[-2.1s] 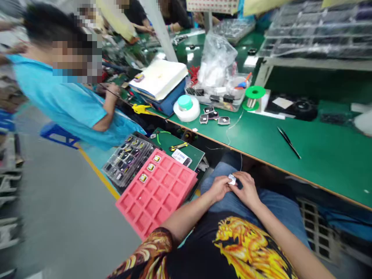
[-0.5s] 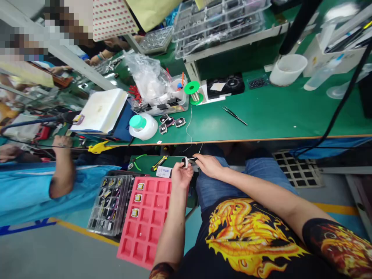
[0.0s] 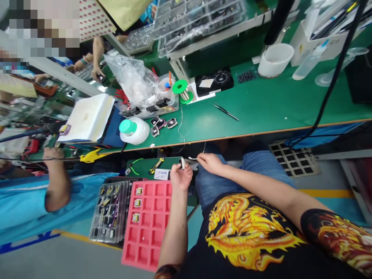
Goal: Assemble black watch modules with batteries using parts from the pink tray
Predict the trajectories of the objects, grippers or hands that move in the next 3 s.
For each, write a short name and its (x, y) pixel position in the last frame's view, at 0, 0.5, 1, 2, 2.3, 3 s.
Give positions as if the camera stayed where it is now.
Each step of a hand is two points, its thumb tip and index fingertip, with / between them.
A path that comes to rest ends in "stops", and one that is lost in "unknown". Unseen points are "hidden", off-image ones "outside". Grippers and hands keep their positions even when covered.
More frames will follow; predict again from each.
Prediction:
smartwatch with black screen and pale case: (182, 164) (176, 163) (179, 162) (203, 168) (206, 164) (170, 163)
small white watch back cover: (192, 159) (202, 152) (213, 144) hidden hidden (219, 158)
left hand: (182, 165)/(183, 165) (175, 164)/(176, 164) (179, 164)/(179, 165) (204, 170)/(206, 165) (210, 173)/(204, 159) (175, 168)/(171, 158)
right hand: (198, 159)/(198, 161) (213, 139)/(216, 144) (213, 146)/(210, 145) (205, 172)/(201, 165) (206, 168)/(204, 162) (219, 158)/(217, 157)

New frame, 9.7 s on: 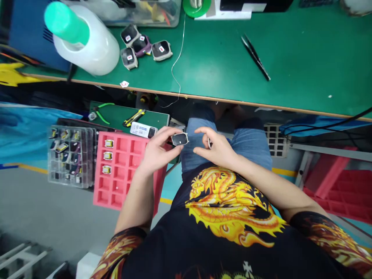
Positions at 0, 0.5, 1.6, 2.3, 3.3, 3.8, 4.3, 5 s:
smartwatch with black screen and pale case: (180, 139) (187, 147) (190, 145) (191, 147) (185, 147) (187, 148) stops
left hand: (184, 146)/(184, 133) (189, 153)/(194, 141) (189, 155)/(189, 136) (193, 160)/(191, 135) (191, 154)/(192, 135) (192, 156)/(194, 137) (191, 155)/(194, 137) (189, 160)/(191, 140)
right hand: (195, 150)/(195, 134) (191, 154)/(192, 142) (189, 154)/(197, 147) (188, 156)/(197, 147) (191, 155)/(190, 150) (193, 150)/(192, 150) stops

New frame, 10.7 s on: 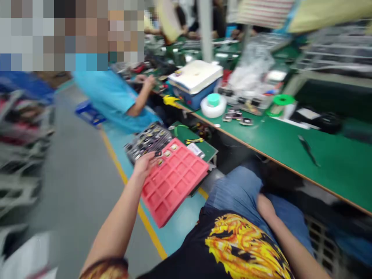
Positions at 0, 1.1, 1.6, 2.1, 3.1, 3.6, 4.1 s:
smartwatch with black screen and pale case: (158, 154) (182, 135) (189, 140) (204, 151) (256, 181) (261, 190) (183, 132)
small white watch back cover: hidden hidden hidden outside (265, 188) (273, 200) (294, 177)
left hand: (154, 157)/(154, 154) (178, 137)/(177, 135) (185, 143)/(184, 140) (201, 152)/(200, 149) (255, 178)/(250, 172) (257, 187)/(254, 178) (186, 135)/(183, 133)

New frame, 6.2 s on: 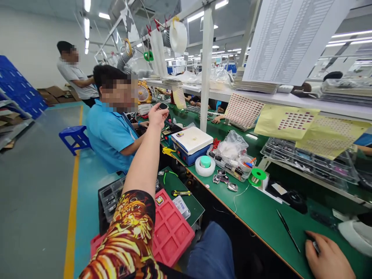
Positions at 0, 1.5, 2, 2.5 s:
smartwatch with black screen and pale case: (163, 107) hidden hidden (176, 168)

